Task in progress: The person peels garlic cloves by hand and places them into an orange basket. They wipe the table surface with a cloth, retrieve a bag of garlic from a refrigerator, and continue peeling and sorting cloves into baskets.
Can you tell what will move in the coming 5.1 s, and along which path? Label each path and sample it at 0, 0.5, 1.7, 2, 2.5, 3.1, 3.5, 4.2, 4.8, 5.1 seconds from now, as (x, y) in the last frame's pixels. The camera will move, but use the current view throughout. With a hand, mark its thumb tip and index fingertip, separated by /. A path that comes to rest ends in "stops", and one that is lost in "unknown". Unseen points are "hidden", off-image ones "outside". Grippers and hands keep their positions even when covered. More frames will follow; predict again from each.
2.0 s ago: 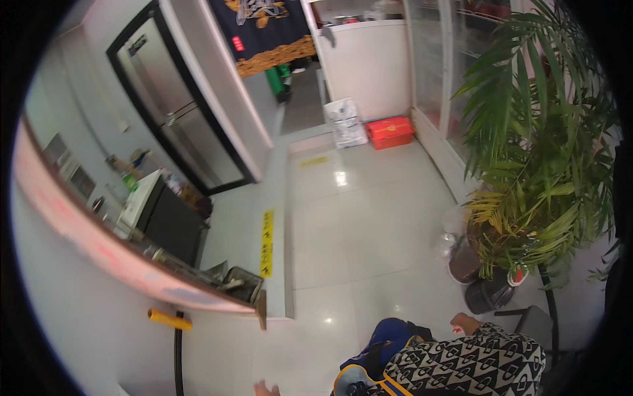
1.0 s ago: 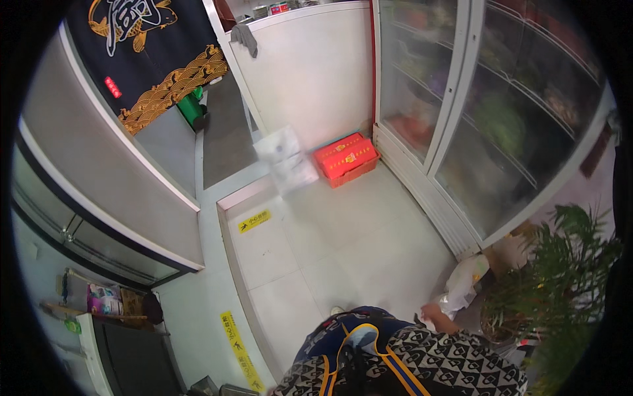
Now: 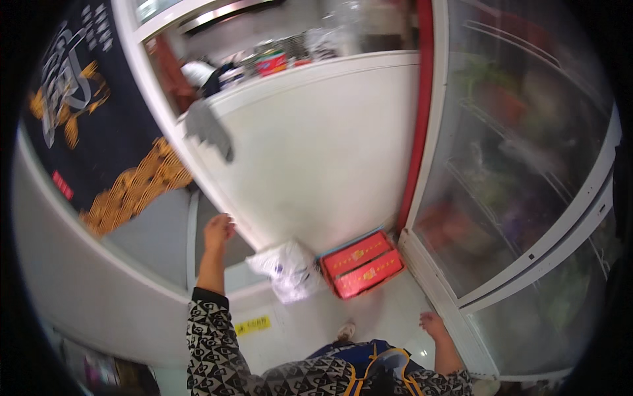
grey cloth: (209, 128) hidden outside hidden hidden hidden hidden hidden hidden hidden
left hand: (223, 216)/(227, 219) (323, 198)/(320, 184) outside unknown
right hand: (423, 320)/(421, 315) outside outside outside unknown

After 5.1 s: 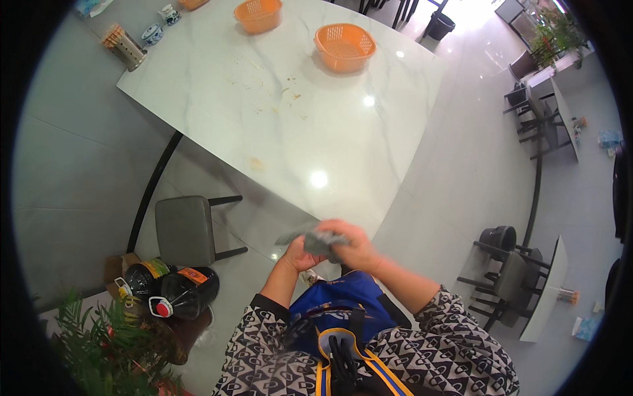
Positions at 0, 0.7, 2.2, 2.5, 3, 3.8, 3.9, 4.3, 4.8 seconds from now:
grey cloth: (316, 242) (308, 80) (279, 180) (297, 167) (277, 59) (218, 154) (210, 151) (286, 91) (234, 105)
empty orange plastic basket: (344, 48) (355, 62) (373, 63) stops
left hand: (314, 232)/(330, 234) (255, 206)/(275, 204) (272, 199)/(289, 205) (272, 214)/(286, 218) (234, 193)/(238, 191) (226, 157)/(237, 151) (226, 155)/(233, 151) (221, 156)/(233, 152) (213, 158)/(224, 154)
right hand: (338, 244)/(324, 228) (312, 90)/(301, 72) (302, 191)/(284, 179) (314, 170)/(304, 152) (274, 67)/(274, 54) (226, 158)/(210, 154) (221, 152)/(207, 147) (286, 89)/(290, 82) (232, 115)/(230, 98)

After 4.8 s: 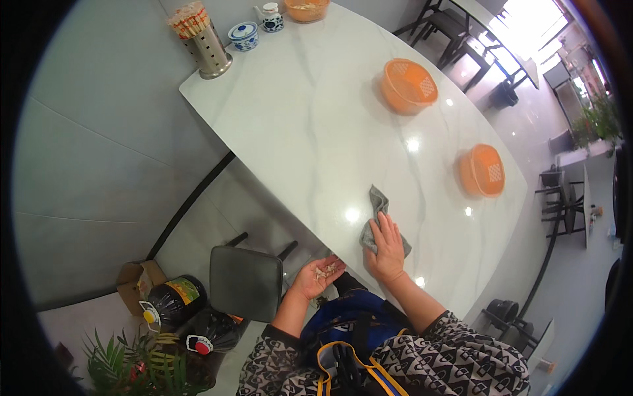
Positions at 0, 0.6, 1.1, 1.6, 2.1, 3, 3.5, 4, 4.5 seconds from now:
grey cloth: (381, 226) (304, 114) (323, 240) (366, 90) (338, 270) (346, 313) (411, 237) (352, 55) (259, 62)
empty orange plastic basket: (409, 86) (409, 86) (409, 86) (428, 89) (422, 53) stops
left hand: (321, 258)/(336, 257) (299, 233)/(313, 229) (306, 230)/(322, 229) (322, 246)/(330, 250) (328, 258)/(341, 257) (332, 290)/(344, 292) (279, 300)/(289, 299) (263, 274)/(274, 270) (267, 275)/(276, 270)
right hand: (374, 235)/(378, 211) (315, 129)/(295, 121) (335, 256)/(319, 255) (371, 99)/(358, 88) (356, 285)/(336, 284) (360, 327)/(346, 320) (392, 237)/(408, 219) (334, 60)/(346, 43) (254, 77)/(242, 71)

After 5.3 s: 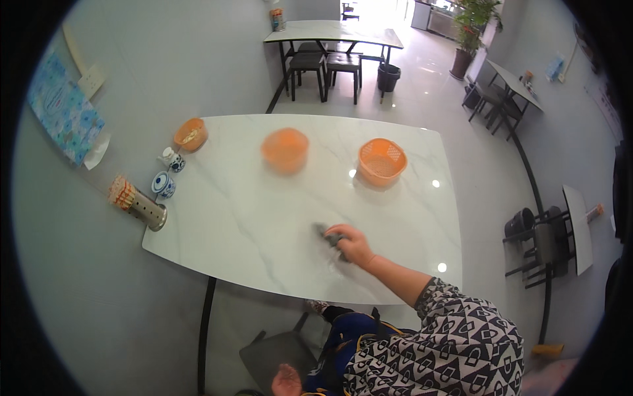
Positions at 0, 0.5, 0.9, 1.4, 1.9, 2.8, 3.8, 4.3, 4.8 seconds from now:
grey cloth: (335, 241) (313, 223) (314, 322) (323, 238) (259, 271) (161, 246) (375, 297) (427, 285) (469, 285)
left hand: (279, 374)/(281, 367) (270, 379)/(273, 370) (272, 390)/(272, 383) outside/(278, 390) outside/(277, 393) (287, 388)/(287, 382) outside (373, 362)/(374, 357) (428, 245)/(429, 258)
right hand: (339, 247)/(329, 239) (310, 243)/(305, 226) (317, 311)/(304, 305) (327, 254)/(316, 243) (270, 266)/(254, 260) (167, 258)/(157, 252) (395, 308)/(381, 309) (444, 293)/(438, 293) (473, 288)/(471, 285)

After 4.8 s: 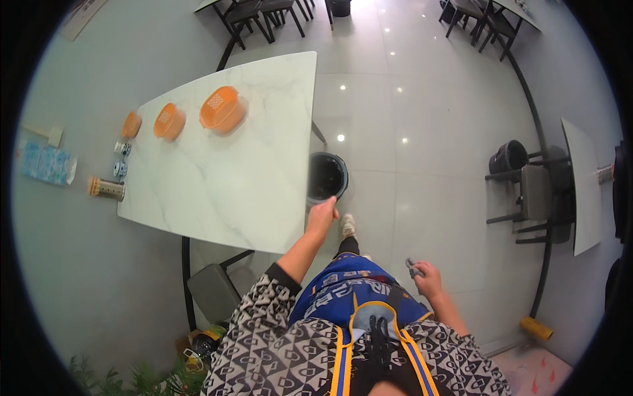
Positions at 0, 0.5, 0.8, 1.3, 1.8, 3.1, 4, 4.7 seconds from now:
grey cloth: (413, 268) (416, 296) (408, 237) (320, 175) hidden (266, 188) stops
empty orange plastic basket: (169, 122) (169, 122) (169, 122) (169, 122) (169, 122) (169, 122) (188, 130) (198, 141)
left hand: (333, 199)/(336, 216) (331, 174)/(317, 160) (311, 160)/(316, 168) (320, 165)/(318, 167) (302, 192)/(308, 189) (259, 322)/(249, 315) (278, 324)/(273, 323) (310, 357)/(303, 356)
right hand: (415, 274)/(414, 269) (419, 297)/(420, 291) (408, 232)/(410, 226) (322, 175)/(316, 165) (318, 162)/(314, 159) (243, 154)/(238, 144) (206, 122)/(207, 122) (228, 160)/(213, 163)

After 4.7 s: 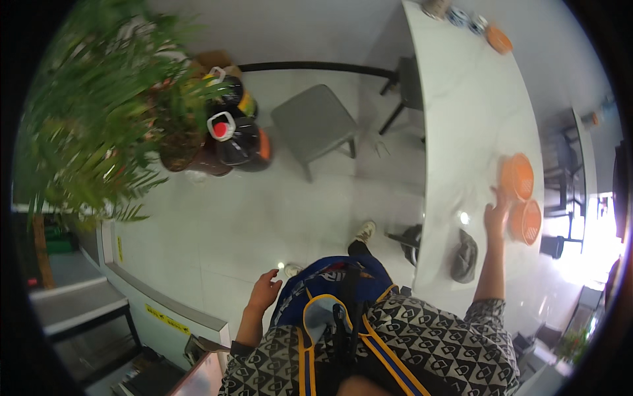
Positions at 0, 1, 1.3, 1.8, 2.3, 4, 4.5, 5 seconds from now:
glass refrigerator door: hidden (90, 85) (90, 85) (90, 85) (90, 85) (87, 59) (59, 85) (79, 71)
left hand: (280, 283)/(277, 271) (206, 315)/(204, 313) (203, 302)/(206, 303) (133, 276)/(134, 276) (114, 228)/(115, 226) (102, 202)/(103, 202) (97, 177)/(99, 176) (95, 121)/(99, 118)
right hand: (491, 208)/(492, 189) (256, 193)/(259, 195) (151, 196)/(153, 197) (176, 183)/(178, 182) (120, 134)/(121, 132) (93, 88)/(94, 83) (85, 132)/(87, 130) (126, 167)/(131, 163)

